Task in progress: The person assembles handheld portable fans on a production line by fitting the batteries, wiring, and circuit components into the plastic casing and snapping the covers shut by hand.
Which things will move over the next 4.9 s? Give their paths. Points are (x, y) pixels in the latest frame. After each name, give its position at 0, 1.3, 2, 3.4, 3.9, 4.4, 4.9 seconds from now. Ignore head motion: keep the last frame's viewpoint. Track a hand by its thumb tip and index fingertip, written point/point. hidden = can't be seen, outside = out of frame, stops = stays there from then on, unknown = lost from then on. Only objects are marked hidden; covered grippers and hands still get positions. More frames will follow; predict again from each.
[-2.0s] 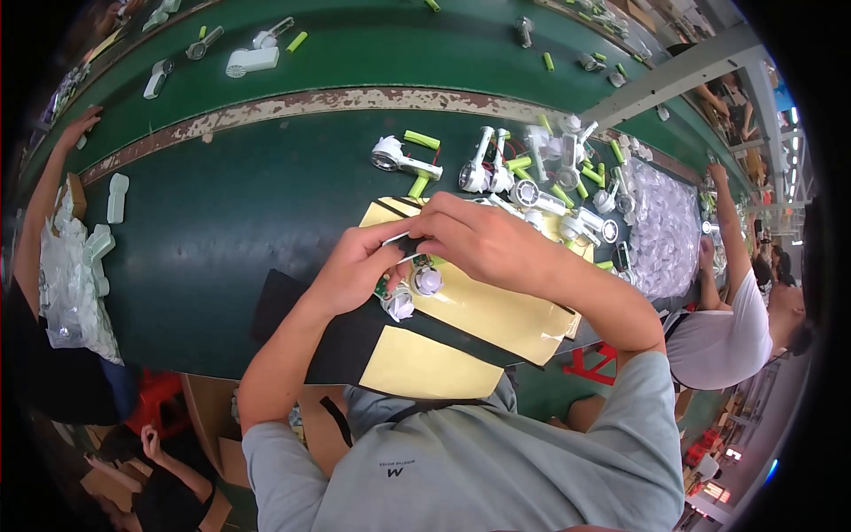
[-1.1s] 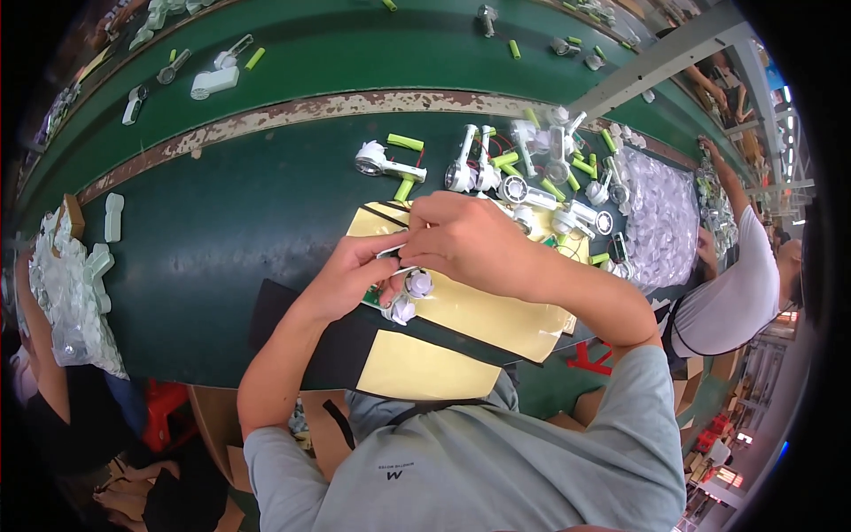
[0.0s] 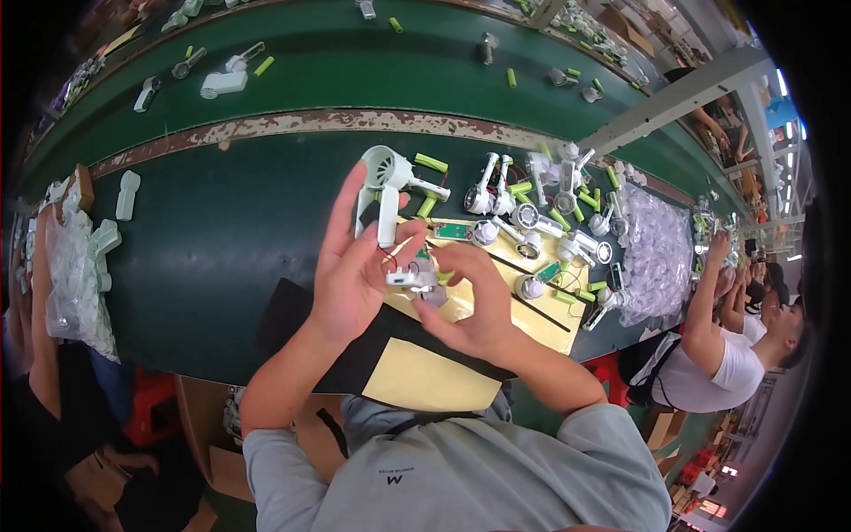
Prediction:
pale green handheld fan with silver front: (384, 206) (444, 246) (442, 245) (437, 251) (449, 253) (442, 271) (443, 270)
left hand: (377, 230)/(365, 171) (394, 247)/(433, 229) (393, 247)/(431, 237) (424, 277)/(429, 240) (432, 284)/(439, 246) (447, 300)/(433, 254) (443, 297)/(430, 253)
right hand: (410, 312)/(434, 263) (479, 237)/(456, 214) (482, 242)/(455, 221) (476, 258)/(450, 239) (480, 219)/(458, 201) (477, 225)/(452, 239) (478, 221)/(451, 241)

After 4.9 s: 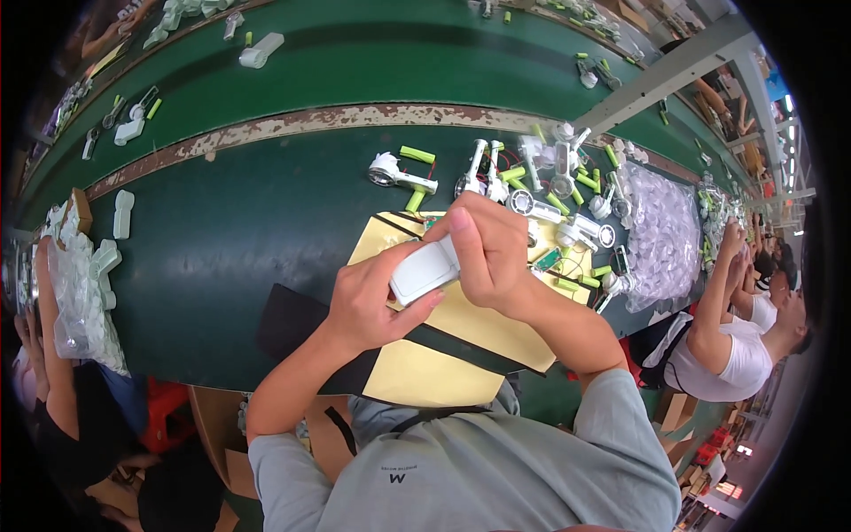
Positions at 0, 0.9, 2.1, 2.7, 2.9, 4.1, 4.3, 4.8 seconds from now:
pale green handheld fan with silver front: (432, 267) (421, 273) (431, 268) (411, 273) (458, 281) (548, 296) (633, 331) (619, 330)
left hand: (436, 294)/(418, 250) (401, 282)/(405, 274) (417, 285)/(424, 265) (400, 291)/(404, 262) (396, 264)/(399, 235) (371, 388)/(395, 351) (368, 381)/(383, 334) (357, 388)/(374, 337)
right hand: (463, 215)/(438, 237) (470, 222)/(429, 243) (463, 238)/(435, 240) (440, 269)/(425, 254) (479, 300)/(472, 259) (548, 321)/(558, 279) (617, 347)/(645, 329) (606, 342)/(629, 326)

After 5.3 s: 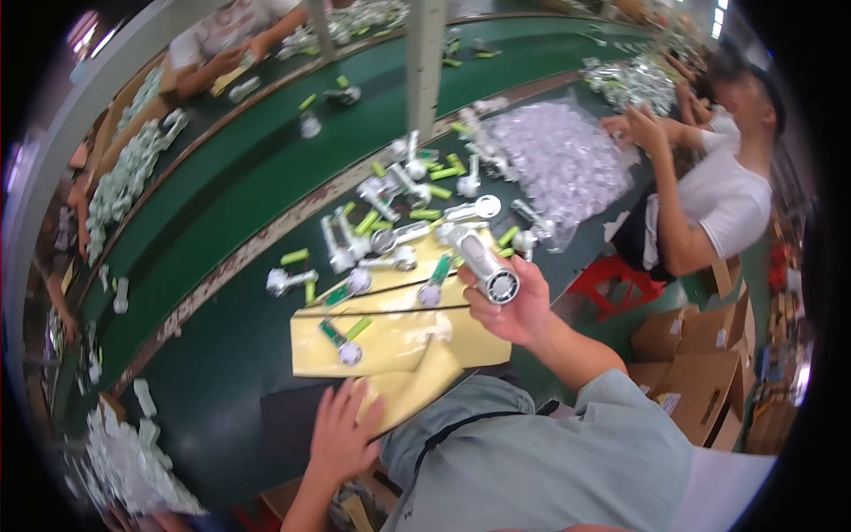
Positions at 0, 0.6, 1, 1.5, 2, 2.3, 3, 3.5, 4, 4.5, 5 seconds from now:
pale green handheld fan with silver front: (484, 265) (357, 325) (338, 325) (332, 330) (327, 323) (315, 324) (241, 347) (251, 342) (314, 359) (331, 357) (303, 356)
left hand: (373, 437)/(373, 394) (358, 346)/(344, 309) (347, 346)/(325, 300) (334, 349)/(319, 297) (278, 328)/(323, 318) (317, 342)/(302, 323) (178, 367)/(178, 355) (197, 351)/(195, 334) (302, 367)/(322, 350) (317, 373)/(343, 350) (251, 373)/(301, 345)
right hand: (516, 258)/(472, 250) (362, 324)/(344, 300) (334, 299)/(316, 290) (329, 304)/(301, 286) (336, 295)/(338, 309) (330, 321)/(320, 302) (260, 359)/(246, 340) (270, 349)/(261, 330) (333, 364)/(297, 334) (351, 370)/(311, 331) (314, 376)/(272, 325)

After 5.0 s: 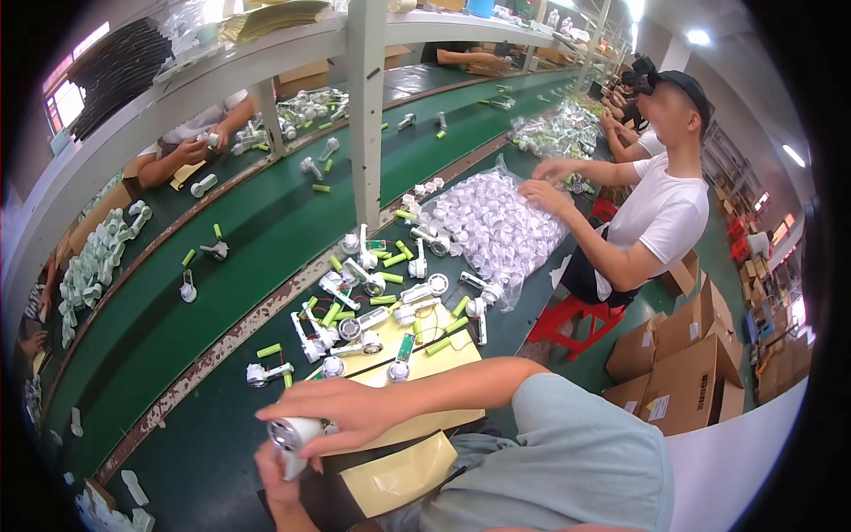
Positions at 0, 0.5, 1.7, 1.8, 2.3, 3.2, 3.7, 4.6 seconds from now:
pale green handheld fan with silver front: (294, 440) (246, 450) (312, 445) (312, 447) (317, 455) (320, 460) (522, 113) (553, 90)
left hand: (247, 460)/(289, 432) (162, 448)/(168, 419) (293, 464)/(333, 438) (292, 468)/(334, 440) (301, 477)/(336, 448) (300, 478)/(336, 453) (308, 440)/(320, 423) (314, 437)/(320, 421)
right hand: (307, 455)/(263, 414) (252, 468)/(214, 456) (324, 457)/(279, 419) (327, 463)/(282, 425) (332, 471)/(285, 436) (335, 471)/(287, 437) (536, 104)/(533, 112) (558, 81)/(557, 94)

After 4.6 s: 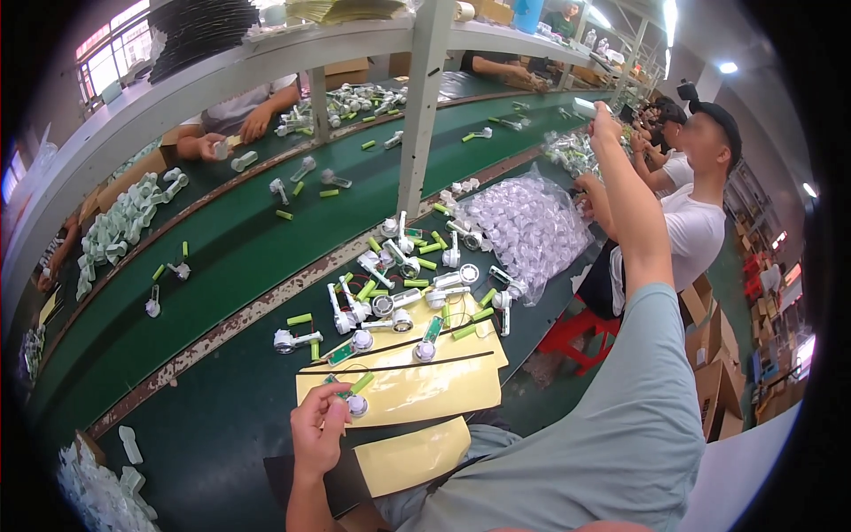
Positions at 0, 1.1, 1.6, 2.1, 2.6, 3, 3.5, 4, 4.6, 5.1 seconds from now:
pale green handheld fan with silver front: (589, 109) (557, 110) (539, 118) (514, 114) (493, 127) (465, 129) hidden hidden hidden hidden
fan motor assembly with circuit board and green battery: (334, 180) (334, 180) (334, 180) (334, 180) (334, 180) (334, 180) (334, 180) (334, 180) (244, 235) (302, 282)
left hand: (339, 402)/(347, 388) (353, 393)/(356, 378) (343, 389)/(346, 374) (339, 391)/(343, 378) (326, 391)/(328, 396) (335, 393)/(335, 397) (335, 392)/(335, 394) (306, 381)/(303, 382) (297, 375)/(286, 367) (221, 394)/(208, 386)
right hand: (594, 100)/(592, 113) (562, 102)/(565, 112) (543, 111)/(546, 117) (520, 107)/(519, 112) (496, 116)/(500, 121) (467, 121)/(473, 131) (463, 128)/(482, 124) (291, 222)/(292, 216) (257, 236)/(265, 232) (320, 308)/(319, 306)

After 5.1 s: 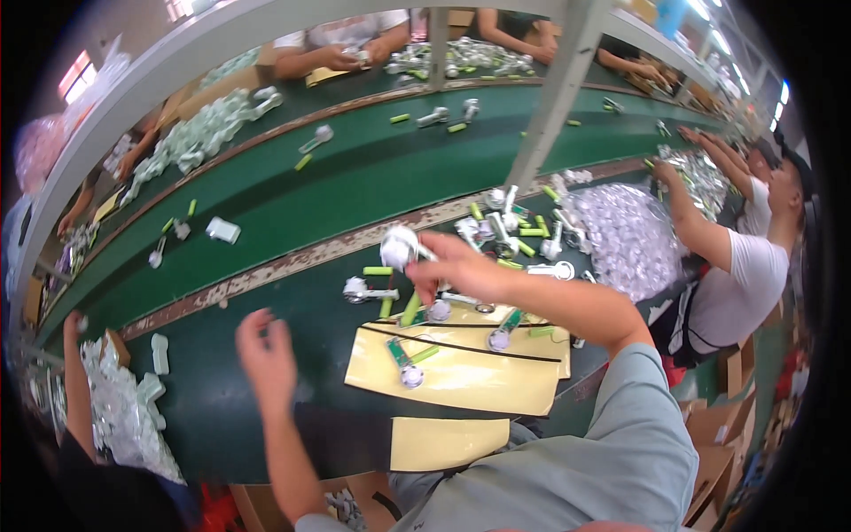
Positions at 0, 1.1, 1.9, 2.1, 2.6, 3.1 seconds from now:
fan motor assembly with circuit board and green battery: (406, 251) (480, 355) (471, 355) (426, 344) (417, 335) (424, 329)
pale green empty fan casing: hidden (150, 395) (306, 342) (416, 342) (409, 337) (407, 336)
left hand: (270, 330)/(257, 318) (169, 384)/(156, 385) (312, 354)/(303, 346) (383, 331)/(431, 338) (396, 343)/(417, 321) (399, 345)/(410, 318)
right hand: (404, 270)/(402, 266) (444, 375)/(428, 368) (454, 374)/(441, 352) (440, 361)/(427, 346) (445, 345)/(432, 320) (454, 339)/(433, 321)

